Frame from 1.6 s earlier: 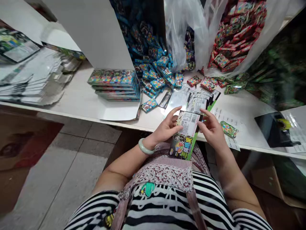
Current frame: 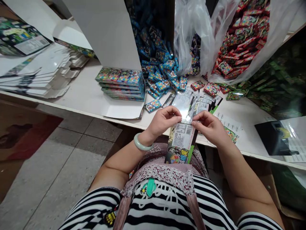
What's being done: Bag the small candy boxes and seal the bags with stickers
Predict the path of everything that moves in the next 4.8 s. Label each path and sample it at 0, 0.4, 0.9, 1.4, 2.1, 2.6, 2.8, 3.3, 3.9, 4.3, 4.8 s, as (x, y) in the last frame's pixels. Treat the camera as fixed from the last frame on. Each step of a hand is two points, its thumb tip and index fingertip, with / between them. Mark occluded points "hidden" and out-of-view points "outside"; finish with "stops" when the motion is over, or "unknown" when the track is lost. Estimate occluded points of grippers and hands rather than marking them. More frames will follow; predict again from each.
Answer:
clear candy bag with black and green printed card: (181, 142) (177, 142) (177, 144) (181, 134) (183, 137) stops
small white sticker: hidden hidden hidden hidden hidden hidden (221, 118) (195, 119) (185, 117) (185, 118) hidden
left hand: (182, 119)/(179, 118) (175, 119)/(171, 122) (177, 127)/(173, 125) (178, 115)/(176, 114) (182, 120)/(180, 119) (181, 119)/(180, 119) (181, 120)/(180, 119) (183, 121)/(182, 120) (181, 117)/(181, 119) (186, 119)/(181, 118) (182, 120)/(182, 116)
right hand: (189, 123)/(193, 122) (185, 127)/(186, 124) (188, 129)/(188, 127) (219, 110)/(219, 107) (221, 117)/(221, 114) (221, 118)/(219, 116) (222, 118)/(223, 118) (195, 119)/(198, 119) (183, 116)/(187, 116) (183, 116)/(187, 116) (185, 118)/(185, 117)

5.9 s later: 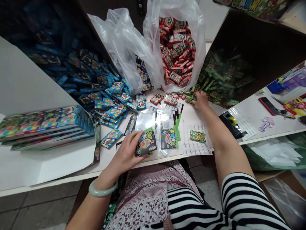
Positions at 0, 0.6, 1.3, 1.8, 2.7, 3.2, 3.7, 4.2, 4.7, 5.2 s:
clear candy bag with black and green printed card: (147, 142) (148, 145) (151, 143) (153, 140) (154, 146) (154, 147) (154, 148) (154, 143) stops
small green candy box: (191, 99) (188, 112) (187, 113) (169, 138) (171, 147) (171, 147) (169, 146) (168, 135) (167, 136) (166, 143)
left hand: (147, 153)/(143, 131) (149, 156)/(146, 133) (151, 155)/(149, 133) (152, 153)/(147, 128) (150, 159)/(149, 133) (152, 161)/(151, 135) (153, 165)/(154, 137) (154, 159)/(152, 133) (153, 159)/(150, 134) (152, 157)/(150, 134)
right hand: (191, 100)/(193, 97) (192, 111)/(189, 110) (185, 117)/(192, 109) (176, 146)/(163, 132) (180, 154)/(164, 146) (179, 154)/(164, 146) (176, 152)/(162, 142) (173, 144)/(164, 132) (173, 144)/(164, 131) (171, 151)/(163, 139)

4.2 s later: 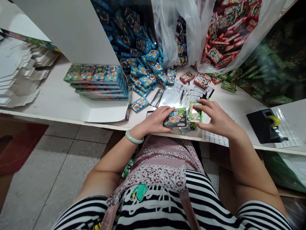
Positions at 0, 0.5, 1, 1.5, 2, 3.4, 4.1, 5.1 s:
clear candy bag with black and green printed card: (176, 118) (175, 119) (175, 119) (177, 117) (174, 117) (170, 116) (174, 121) (174, 118)
small green candy box: (194, 112) (193, 114) (190, 120) hidden hidden hidden hidden hidden
small red candy box: (202, 80) (202, 80) (202, 80) (202, 80) (202, 80) (196, 105) (191, 121) (191, 113)
left hand: (172, 132)/(176, 108) (172, 132)/(175, 108) (171, 130)/(175, 108) (175, 132)/(176, 106) (171, 131)/(172, 104) (169, 129)/(170, 105) (171, 133)/(175, 109) (171, 133)/(174, 107)
right hand: (196, 123)/(190, 108) (195, 123)/(191, 108) (192, 129)/(187, 116) (186, 127)/(187, 110) (205, 87)/(203, 87) (194, 112)/(192, 95) (194, 130)/(185, 118) (192, 122)/(186, 111)

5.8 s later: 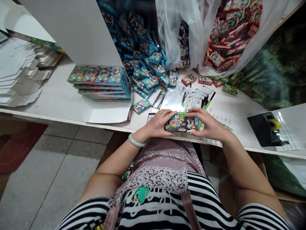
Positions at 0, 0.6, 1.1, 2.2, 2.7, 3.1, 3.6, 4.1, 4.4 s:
clear candy bag with black and green printed card: (177, 123) (175, 113) (176, 116) (176, 119) stops
white plastic bag of purple candy boxes: (180, 35) (180, 35) (180, 35) (180, 35) (180, 35) (180, 35) (180, 35) (172, 11) (172, 13)
left hand: (175, 137)/(178, 111) (175, 128)/(175, 102) (175, 130)/(176, 106) (173, 132)/(175, 107) (171, 134)/(174, 108) (171, 132)/(174, 108) stops
right hand: (188, 133)/(184, 117) (188, 115)/(186, 113) (184, 114)/(183, 112) unknown

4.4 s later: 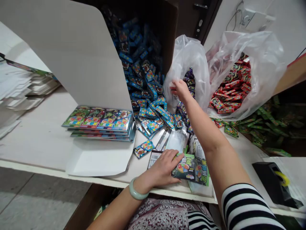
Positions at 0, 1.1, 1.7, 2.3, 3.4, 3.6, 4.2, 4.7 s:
clear candy bag with black and green printed card: (185, 167) (184, 165) (183, 158) (182, 170) (186, 173) (186, 174) (187, 177) (189, 174)
small purple candy box: hidden (195, 124) (202, 153) (212, 175) (210, 173) (208, 180) (206, 184) hidden
white plastic bag of purple candy boxes: (187, 73) (193, 95) stops
left hand: (180, 183)/(185, 155) (180, 179)/(185, 153) (182, 172)/(182, 146) (180, 186)/(185, 159) (183, 193)/(188, 162) (183, 192)/(189, 163) (185, 197)/(190, 166) (187, 194)/(188, 161)
right hand: (172, 79)/(174, 81) (199, 120)/(197, 116) (210, 165)/(203, 158) (213, 187)/(210, 168) (209, 188)/(207, 171) (207, 192)/(205, 175) (205, 198)/(201, 177) (200, 186)/(202, 167)

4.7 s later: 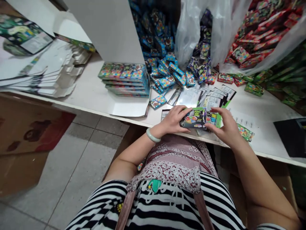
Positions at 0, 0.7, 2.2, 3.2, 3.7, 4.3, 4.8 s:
clear candy bag with black and green printed card: (194, 118) (182, 136) (182, 113) (189, 121) (188, 115) (189, 118) (186, 113)
small blue candy box: (158, 102) (155, 102) (206, 112) (208, 124) (215, 110) (213, 110) (210, 114)
left hand: (191, 133)/(194, 108) (178, 156)/(185, 117) (181, 126)/(183, 102) (184, 135)/(192, 111) (185, 131)/(190, 106) (186, 133)/(191, 107) (186, 128)/(187, 102)
right hand: (202, 124)/(206, 109) (160, 103)/(155, 96) (202, 117)/(210, 104) (209, 131)/(198, 117) (211, 122)/(208, 104) (209, 122)/(207, 103) (208, 123)/(206, 106)

